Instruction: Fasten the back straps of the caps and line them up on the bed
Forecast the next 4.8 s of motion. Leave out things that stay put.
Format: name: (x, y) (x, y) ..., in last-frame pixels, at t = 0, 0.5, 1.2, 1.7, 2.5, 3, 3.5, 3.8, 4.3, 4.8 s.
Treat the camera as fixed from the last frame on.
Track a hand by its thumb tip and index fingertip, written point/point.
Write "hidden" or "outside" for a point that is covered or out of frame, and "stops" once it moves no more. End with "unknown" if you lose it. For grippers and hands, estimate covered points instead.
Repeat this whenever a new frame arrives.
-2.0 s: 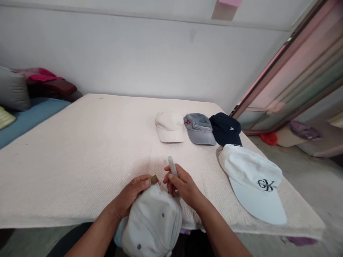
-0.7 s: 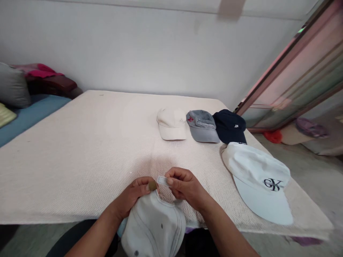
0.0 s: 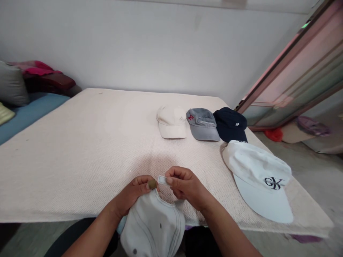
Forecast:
white polo cap with brass buckle: (153, 224) (153, 225) (153, 227) (154, 227) (154, 228) (153, 229) (152, 229) (153, 230) (154, 232) (154, 233)
left hand: (154, 185)/(155, 189) (155, 185)/(156, 189) (158, 188)/(157, 194) (159, 189)/(158, 194) (160, 189)/(164, 197) (158, 189)/(157, 194) (154, 192)/(154, 193) (156, 196)/(155, 197) (160, 201)/(155, 204) (156, 188)/(158, 195)
right hand: (166, 178)/(168, 182) (165, 181)/(166, 186) (164, 187)/(167, 193) (162, 189)/(169, 195) (162, 187)/(158, 184) (164, 190)/(168, 194) (166, 190)/(168, 194) (162, 191)/(165, 195) (161, 195)/(165, 197) (161, 191)/(166, 192)

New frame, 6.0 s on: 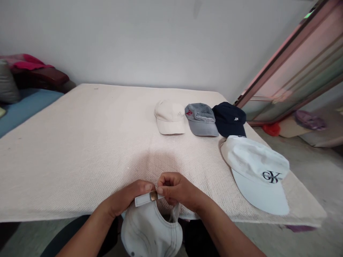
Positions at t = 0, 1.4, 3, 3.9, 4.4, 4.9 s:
white polo cap with brass buckle: (151, 229) (143, 205) (190, 214) (203, 202) (183, 191) (203, 160)
left hand: (153, 184)/(150, 200) (135, 154)/(139, 159) (161, 164)/(173, 175) (175, 183)/(179, 176) (161, 153)/(167, 152) (180, 152)/(182, 151)
right hand: (157, 190)/(163, 190) (174, 200)/(165, 191) (217, 174)/(209, 164) (213, 162)/(207, 157) (203, 172)/(194, 166) (218, 140)/(214, 141)

